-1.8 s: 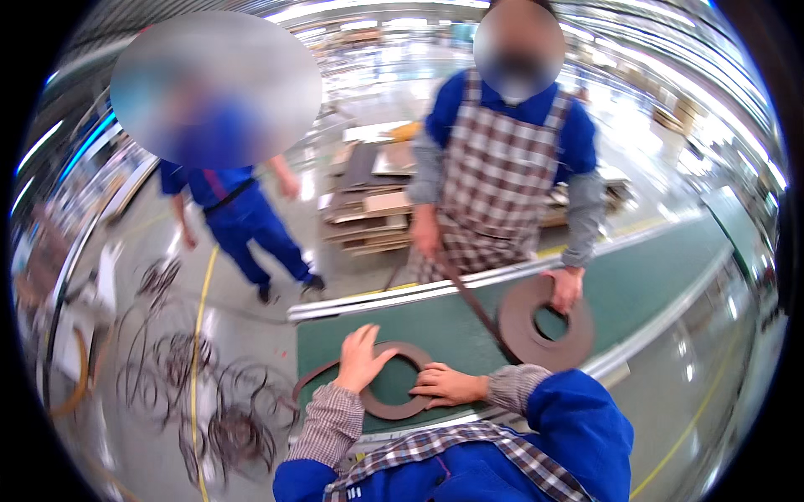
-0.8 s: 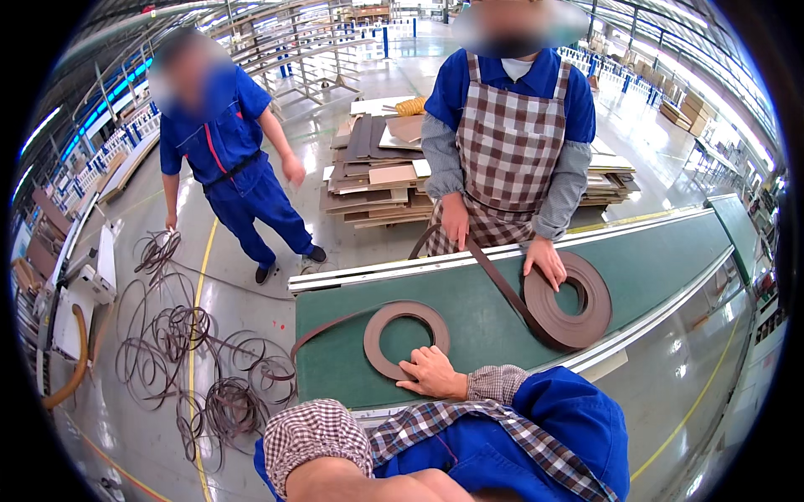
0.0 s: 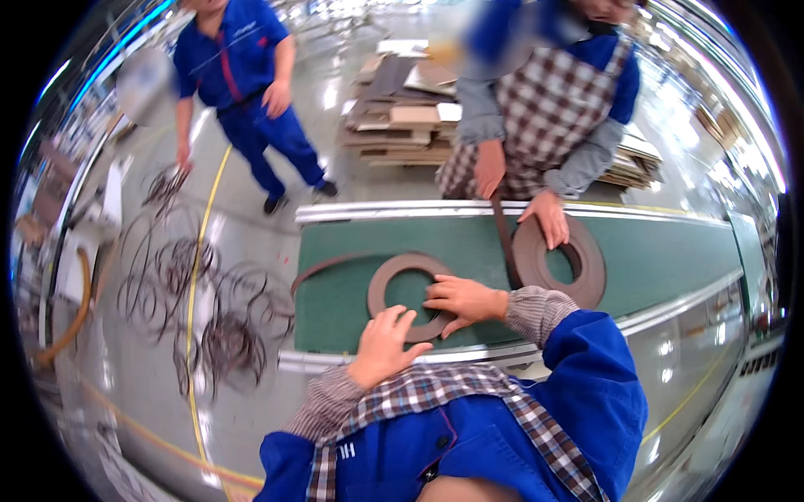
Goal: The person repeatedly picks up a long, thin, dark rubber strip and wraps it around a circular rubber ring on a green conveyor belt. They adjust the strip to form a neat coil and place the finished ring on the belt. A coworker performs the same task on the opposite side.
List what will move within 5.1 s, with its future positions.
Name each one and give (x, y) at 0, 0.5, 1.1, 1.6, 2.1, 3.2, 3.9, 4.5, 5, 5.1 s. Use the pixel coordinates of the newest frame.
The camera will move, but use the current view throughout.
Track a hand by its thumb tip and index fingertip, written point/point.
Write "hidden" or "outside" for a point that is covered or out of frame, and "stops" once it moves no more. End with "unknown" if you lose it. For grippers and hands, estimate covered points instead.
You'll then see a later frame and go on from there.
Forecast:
small coil of brown strip: (411, 296) (399, 292) (404, 286) (390, 234) (339, 304) (377, 309) (463, 205) (433, 297) (417, 271) (419, 256)
left hand: (428, 347)/(413, 314) (411, 325)/(390, 303) (344, 274)/(344, 267) (369, 263)/(349, 251) (330, 308)/(320, 300) (371, 313)/(359, 295) (411, 301)/(397, 286) (422, 324)/(409, 251) (357, 304)/(366, 268) (351, 298)/(368, 263)
right hand: (445, 339)/(428, 307) (404, 289)/(404, 246) (414, 259)/(407, 238) (413, 220)/(419, 188) (357, 313)/(341, 277) (401, 320)/(397, 296) (527, 209)/(501, 217) (459, 317)/(460, 296) (519, 306)/(475, 280) (522, 304)/(470, 284)

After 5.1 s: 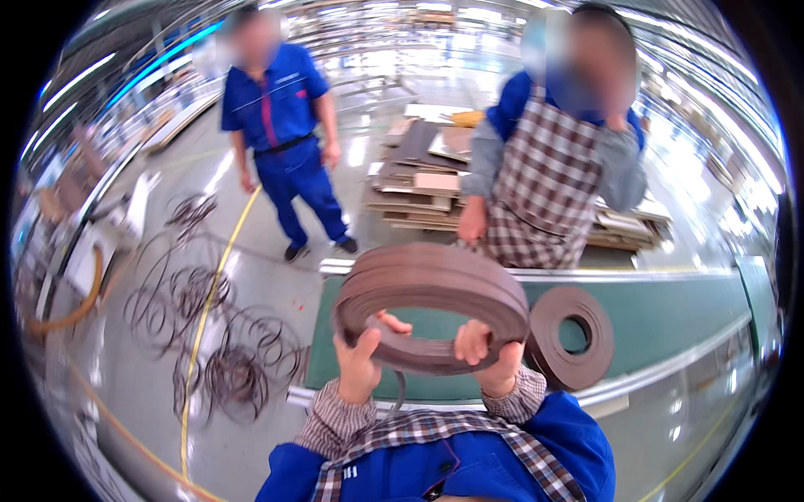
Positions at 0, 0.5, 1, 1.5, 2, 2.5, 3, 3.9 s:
small coil of brown strip: (431, 307) (419, 301) (446, 260) (454, 257) (443, 271) (414, 325) (408, 336) (405, 359)
left hand: (368, 339)/(385, 312) (360, 307)/(357, 308) (346, 265)/(397, 266) (360, 247)/(386, 237) (358, 271)/(397, 279) (369, 301)/(379, 314) (377, 309)/(369, 319) (389, 334)/(393, 322)
right hand: (519, 350)/(474, 334) (492, 324)/(462, 312) (516, 330)/(474, 310) (528, 302)/(496, 282) (498, 303)/(480, 290) (426, 345)/(416, 355) (410, 318)/(419, 286) (422, 362)/(443, 351)

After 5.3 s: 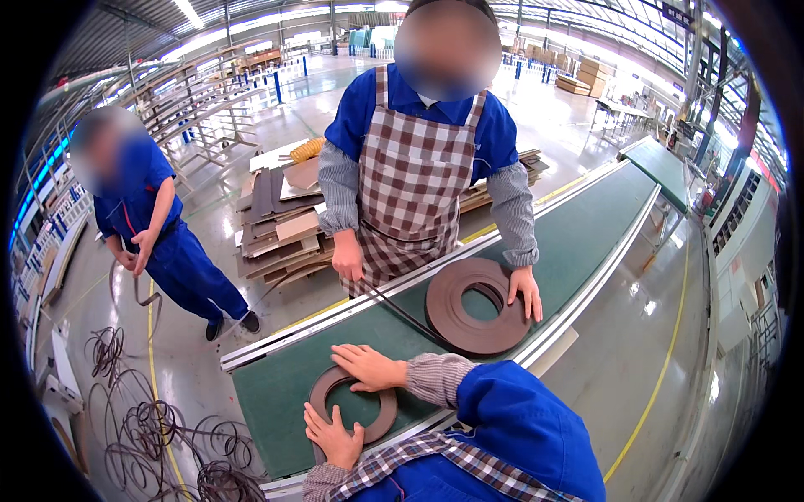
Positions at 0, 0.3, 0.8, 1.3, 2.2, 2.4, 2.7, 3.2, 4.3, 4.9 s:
small coil of brown strip: (353, 404) (360, 408) (377, 380) (382, 387) (370, 405) (367, 408) (369, 409) (364, 404) (390, 420) (382, 419)
left hand: (358, 427)/(334, 410) (365, 425)/(338, 410) (372, 410)/(328, 402) (372, 412)/(342, 404) (347, 418)/(320, 413) (323, 433)/(314, 427) (329, 447)/(323, 443) (360, 426)/(327, 430) (418, 411)/(425, 404) (361, 427)/(341, 409)
right hand: (355, 392)/(331, 362) (338, 399)/(317, 390) (396, 373)/(402, 344) (366, 384)/(342, 369) (361, 404)/(336, 394) (355, 404)/(335, 400) (348, 396)/(329, 390) (376, 383)/(365, 362) (438, 414)/(388, 402) (428, 422)/(404, 414)

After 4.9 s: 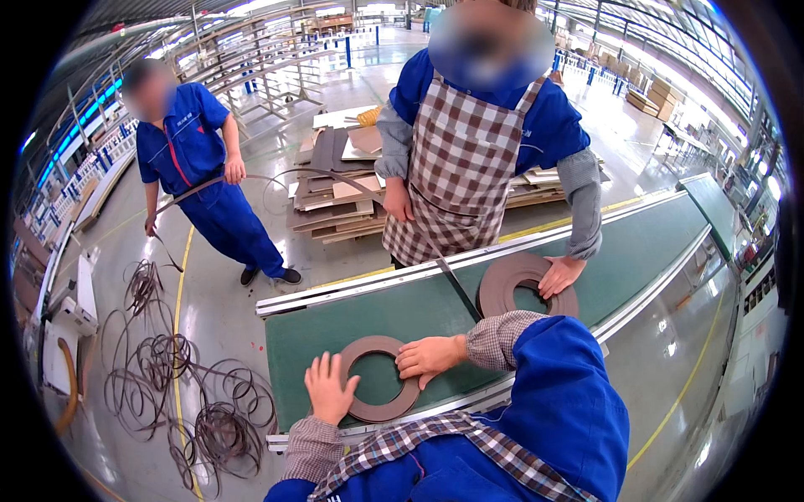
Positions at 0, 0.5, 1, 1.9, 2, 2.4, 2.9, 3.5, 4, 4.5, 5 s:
small coil of brown strip: (378, 378) (380, 363) (370, 354) (365, 359) (365, 360) (363, 357) (358, 360) (359, 362) (356, 365) (374, 363) (378, 375)
left hand: (356, 381)/(342, 358) (347, 376)/(329, 365) (339, 383)/(310, 375) (345, 388)/(322, 381) (343, 393)/(320, 384) (332, 410)/(312, 401) (336, 404)/(311, 393) (331, 401)/(306, 392) (373, 395)/(330, 382) (374, 381)/(342, 368) (371, 352)/(369, 347)
right hand: (421, 392)/(400, 378) (365, 399)/(366, 375) (362, 400)/(371, 380) (359, 408)/(350, 373) (387, 408)/(364, 373) (370, 402)/(365, 379) (366, 364)/(358, 317) (353, 409)/(347, 381) (351, 370)/(333, 330) (372, 333)/(353, 309) (415, 358)/(401, 339)

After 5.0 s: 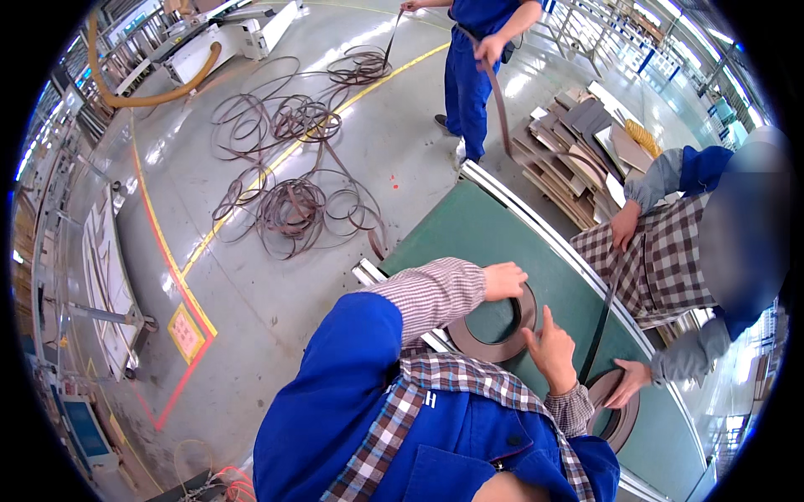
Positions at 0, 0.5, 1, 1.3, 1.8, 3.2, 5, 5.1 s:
small coil of brown strip: (492, 319) (494, 310) (472, 297) (467, 292) (467, 280) (479, 324) (490, 314) (489, 313)
left hand: (506, 298)/(509, 294) (508, 291)/(514, 273) (466, 253)/(469, 246) (466, 243)/(466, 238) (438, 257)/(433, 239) (469, 303)/(463, 261) (435, 286)/(436, 273) (432, 289)/(435, 275)
right hand: (531, 341)/(539, 318) (510, 358)/(508, 331) (432, 337)/(446, 320) (432, 330)/(449, 315) (424, 292)/(443, 275) (499, 326)/(533, 297) (495, 290)/(506, 267) (495, 289)/(506, 267)

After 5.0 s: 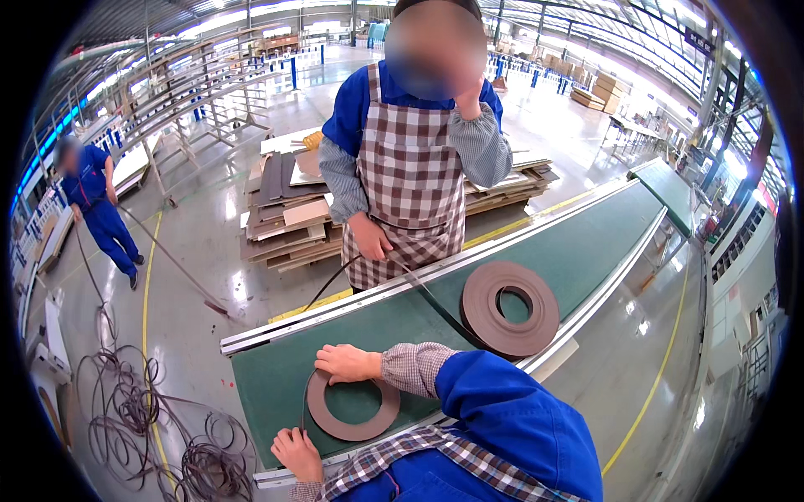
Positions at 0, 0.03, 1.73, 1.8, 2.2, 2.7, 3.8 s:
small coil of brown strip: (353, 400) (352, 400) (313, 403) (310, 398) (298, 435) (329, 360) (319, 385)
left hand: (304, 433)/(293, 427) (306, 436)/(294, 429) (301, 401)/(274, 394) (300, 398)/(278, 392) (319, 415)/(314, 414) (291, 371)/(261, 364) (280, 384)/(247, 377)
right hand: (333, 386)/(317, 366) (333, 385)/(318, 366) (316, 369)/(304, 345) (319, 371)/(309, 346) (339, 430)/(334, 422) (394, 378)/(397, 374) (387, 399)/(366, 384)

